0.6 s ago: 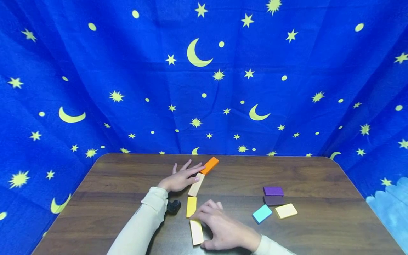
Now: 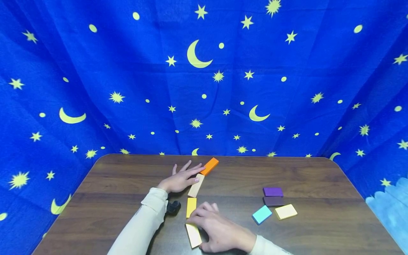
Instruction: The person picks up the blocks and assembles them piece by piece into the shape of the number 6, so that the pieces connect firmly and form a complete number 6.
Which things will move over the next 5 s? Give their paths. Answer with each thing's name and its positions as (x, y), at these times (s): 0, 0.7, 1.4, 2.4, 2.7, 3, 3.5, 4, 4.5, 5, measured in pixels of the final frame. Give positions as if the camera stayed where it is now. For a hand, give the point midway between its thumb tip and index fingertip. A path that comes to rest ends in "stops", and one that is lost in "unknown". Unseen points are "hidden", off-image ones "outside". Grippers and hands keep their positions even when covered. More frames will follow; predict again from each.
cream rectangular block: (194, 235) (196, 235) (199, 235) (199, 235) (199, 234) (199, 231) stops
right hand: (190, 235) (193, 234) (197, 234) (193, 238) (194, 237) (195, 235) (196, 234) (201, 227) (221, 210) (236, 204)

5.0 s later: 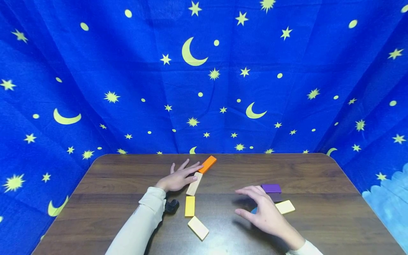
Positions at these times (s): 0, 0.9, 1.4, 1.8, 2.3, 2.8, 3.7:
right hand: (234, 202) (253, 208) (257, 210) (259, 211) (258, 210) (257, 211) (250, 213)

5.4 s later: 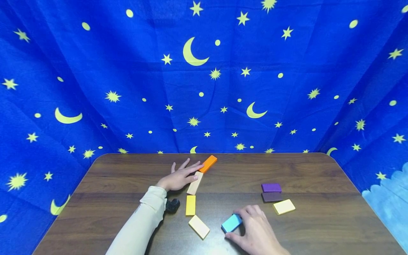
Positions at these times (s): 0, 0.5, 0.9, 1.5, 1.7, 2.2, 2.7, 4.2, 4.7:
light blue rectangular block: (231, 223) (227, 227) (223, 228) stops
right hand: (228, 226) (223, 229) (219, 231) (216, 231) (216, 231) (216, 232) (217, 231) (256, 214) (271, 206)

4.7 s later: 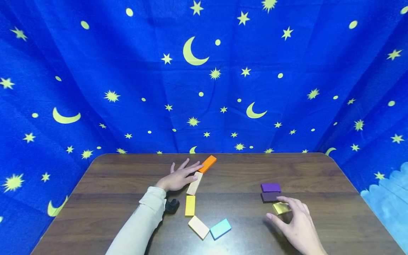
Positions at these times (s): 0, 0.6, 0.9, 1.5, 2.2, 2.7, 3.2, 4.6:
pale yellow rectangular block: (282, 208) (282, 208) (282, 208) (284, 207) (284, 206) (275, 203) (266, 202) (247, 201)
right hand: (271, 206) (284, 205) (282, 205) (282, 207) (282, 206) (271, 204) (262, 203) (243, 203)

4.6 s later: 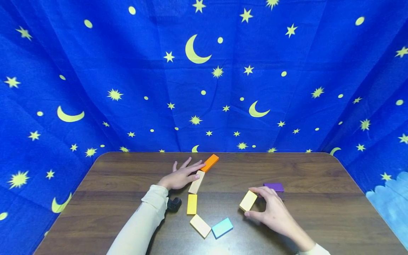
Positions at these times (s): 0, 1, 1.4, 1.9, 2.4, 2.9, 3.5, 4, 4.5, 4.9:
pale yellow rectangular block: (249, 200) (238, 206) (236, 209) stops
right hand: (245, 202) (235, 208) (233, 210) (231, 211) (231, 211) (231, 211) (237, 205) (254, 190) (268, 182) (273, 181)

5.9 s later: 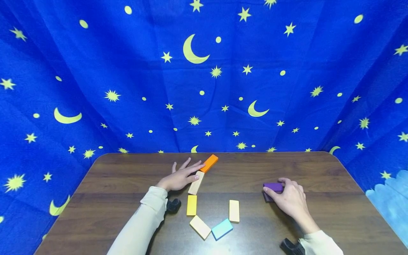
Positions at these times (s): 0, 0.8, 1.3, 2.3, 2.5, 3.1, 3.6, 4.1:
purple rectangular block: (273, 187) (273, 185) (272, 185) (261, 181) (257, 181) (243, 184) (237, 184) (230, 188)
right hand: (272, 184) (271, 183) (270, 184) (259, 179) (255, 179) (240, 183) (234, 184) (228, 190)

